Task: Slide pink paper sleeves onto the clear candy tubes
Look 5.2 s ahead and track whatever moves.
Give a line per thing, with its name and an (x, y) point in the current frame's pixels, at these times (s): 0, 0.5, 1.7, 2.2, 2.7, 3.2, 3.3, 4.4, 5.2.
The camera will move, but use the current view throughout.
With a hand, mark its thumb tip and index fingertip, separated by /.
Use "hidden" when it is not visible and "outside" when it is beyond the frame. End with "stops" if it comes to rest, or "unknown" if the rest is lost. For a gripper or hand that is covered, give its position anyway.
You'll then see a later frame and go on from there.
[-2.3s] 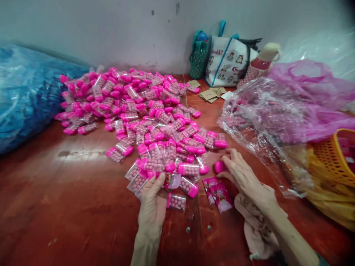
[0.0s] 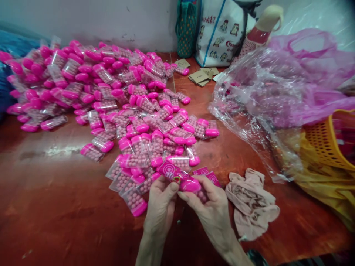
pink printed sleeve: (173, 173) (179, 171) (171, 164) (176, 161) (175, 162) (173, 162) (174, 162) (203, 169) (208, 170)
clear candy tube with pink cap: (196, 189) (194, 189) (182, 184) (183, 182) (180, 181) (176, 181) (178, 181) (187, 186) (191, 186)
left hand: (179, 179)/(177, 173) (183, 181)/(182, 186) (180, 175)/(182, 178) (177, 176)/(181, 186) (175, 174)/(177, 175) (170, 176)/(175, 173) (172, 176)/(177, 178) (194, 189)/(196, 188) (198, 189)/(200, 187)
right hand: (180, 192)/(185, 186) (182, 192)/(185, 183) (182, 199)/(180, 188) (182, 189)/(179, 192) (181, 186)/(181, 198) (179, 187)/(177, 197) (180, 187)/(179, 199) (192, 175)/(193, 183) (194, 181)/(196, 180)

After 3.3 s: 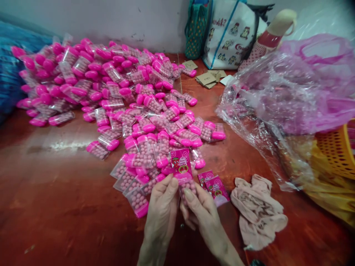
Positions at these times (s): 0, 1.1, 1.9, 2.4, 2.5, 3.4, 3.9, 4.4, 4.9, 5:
pink printed sleeve: (181, 164) (211, 173) (216, 174) (208, 170) (213, 172) (221, 183) (213, 179) (209, 188) (212, 190) (213, 197)
clear candy tube with pink cap: (186, 185) (197, 189) (201, 190) (199, 186) (202, 188) (205, 197) (205, 190) (212, 198) (221, 209) (222, 214)
left hand: (180, 179)/(184, 181) (201, 193)/(203, 192) (205, 194)/(207, 192) (201, 186)/(194, 170) (206, 191)/(197, 172) (217, 200)/(201, 174) (209, 194)/(193, 170) (207, 186)/(201, 184) (221, 198)/(219, 195) (224, 206)/(222, 204)
right hand: (187, 190)/(185, 203) (199, 179)/(199, 187) (201, 185)/(202, 184) (208, 178)/(204, 189) (209, 176)/(207, 184) (203, 188)/(201, 191) (205, 189)/(203, 206) (206, 211)/(205, 191) (209, 212)/(217, 207) (211, 216)/(222, 210)

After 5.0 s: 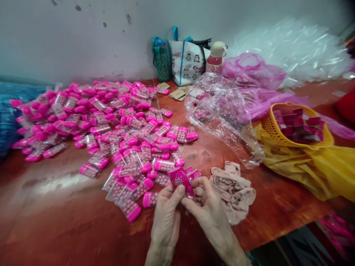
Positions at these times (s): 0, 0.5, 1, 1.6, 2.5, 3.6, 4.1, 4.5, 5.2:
pink printed sleeve: (181, 181) (173, 184) (168, 186) (152, 202) (152, 216) hidden outside stops
clear candy tube with pink cap: (187, 192) (178, 192) (173, 195) (159, 210) (156, 224) hidden outside stops
pink printed sleeve: (195, 176) (195, 176) (195, 176) (195, 176) (195, 176) (195, 176) (196, 178) (192, 180) (184, 181)
left hand: (186, 184)/(187, 184) (177, 185)/(177, 190) (171, 192)/(168, 200) (153, 210)/(154, 215) (138, 217)/(132, 207) unknown
right hand: (182, 197)/(190, 190) (174, 200)/(180, 193) (170, 202)/(178, 198) (149, 224)/(158, 219) (146, 234)/(157, 225) (222, 184)/(222, 185) (204, 181)/(207, 171) (199, 179)/(198, 176) (196, 187)/(193, 183)

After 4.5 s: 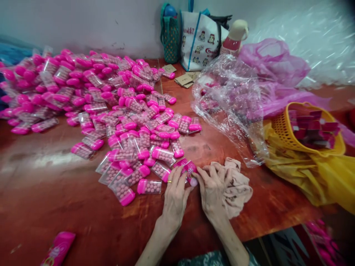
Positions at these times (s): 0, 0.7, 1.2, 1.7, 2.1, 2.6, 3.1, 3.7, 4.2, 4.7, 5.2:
pink printed sleeve: (190, 172) (183, 173) (180, 180) (170, 179) (168, 178) (167, 183) (168, 179) (162, 182) (158, 184) (152, 183) (122, 197)
clear candy tube with pink cap: (161, 171) (161, 171) (161, 171) (161, 171) (161, 171) (161, 171) (161, 171) (161, 171) (161, 171) (161, 171) (160, 186)
left hand: (188, 184)/(189, 173) (185, 179)/(181, 167) (182, 176)/(180, 180) (174, 173)/(172, 176) (173, 173)/(172, 175) (167, 172)/(168, 177) (162, 176)/(159, 175) (159, 178)/(158, 178) (152, 177)/(159, 174) (149, 182)/(153, 176) (113, 187)/(114, 186)
right hand: (197, 172)/(196, 169) (194, 180)/(191, 176) (188, 180)/(186, 191) (176, 185)/(177, 196) (175, 179)/(180, 194) (169, 184)/(171, 189) (177, 179)/(173, 190) (169, 184)/(166, 184) (171, 184)/(164, 184) (167, 186)/(162, 188) (168, 190)/(157, 184)

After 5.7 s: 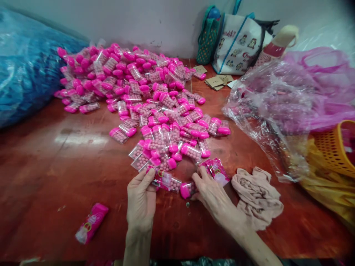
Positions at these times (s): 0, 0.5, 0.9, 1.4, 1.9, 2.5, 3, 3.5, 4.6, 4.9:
pink printed sleeve: (161, 180) (169, 177) (173, 176) (175, 167) (180, 165) (175, 165) (175, 168) (179, 169) (188, 159) (201, 164)
clear candy tube with pink cap: (190, 190) (195, 181) (193, 186) (197, 181) (200, 180) (199, 181) (196, 182) (200, 184) (193, 178) (201, 180)
left hand: (156, 169)/(153, 168) (164, 168)/(161, 167) (167, 168)/(163, 167) (180, 168)/(173, 162) (186, 172)/(190, 170) (190, 169)/(191, 165) (188, 172)/(193, 167) (193, 180)/(203, 176) (188, 175)/(196, 173) (204, 186)/(206, 181)
right hand: (201, 197)/(195, 179) (185, 189)/(200, 186) (185, 195)/(195, 190) (189, 186)/(197, 183) (193, 188)/(198, 175) (192, 187)/(199, 175) (185, 190)/(186, 181) (187, 193)/(188, 185) (207, 182)/(203, 171) (208, 173)/(200, 181)

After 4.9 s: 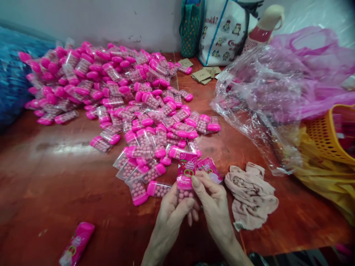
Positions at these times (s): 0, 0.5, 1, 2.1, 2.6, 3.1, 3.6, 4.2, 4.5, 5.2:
pink printed sleeve: (187, 169) (191, 166) (192, 167) (200, 163) (176, 162) (177, 167) (171, 168) (157, 170) (163, 170) (172, 181)
clear candy tube with pink cap: (185, 191) (184, 187) (182, 186) (193, 181) (189, 182) (191, 188) (185, 187) (189, 186) (190, 184) (193, 179)
left hand: (192, 194)/(194, 187) (190, 185)/(187, 185) (183, 185)/(186, 188) (185, 183)/(187, 183) (181, 169)/(187, 174) (188, 179)/(195, 184) (169, 172)/(157, 159) (156, 167)/(148, 167) (162, 167)/(155, 166) (170, 177)/(165, 173)
right hand: (194, 180)/(187, 189) (191, 180)/(187, 186) (188, 183)/(187, 191) (195, 180)/(191, 185) (191, 189)/(186, 196) (190, 197)/(184, 179) (179, 197)/(180, 175) (186, 190)/(180, 179) (187, 185)/(182, 175) (188, 184)/(184, 175)

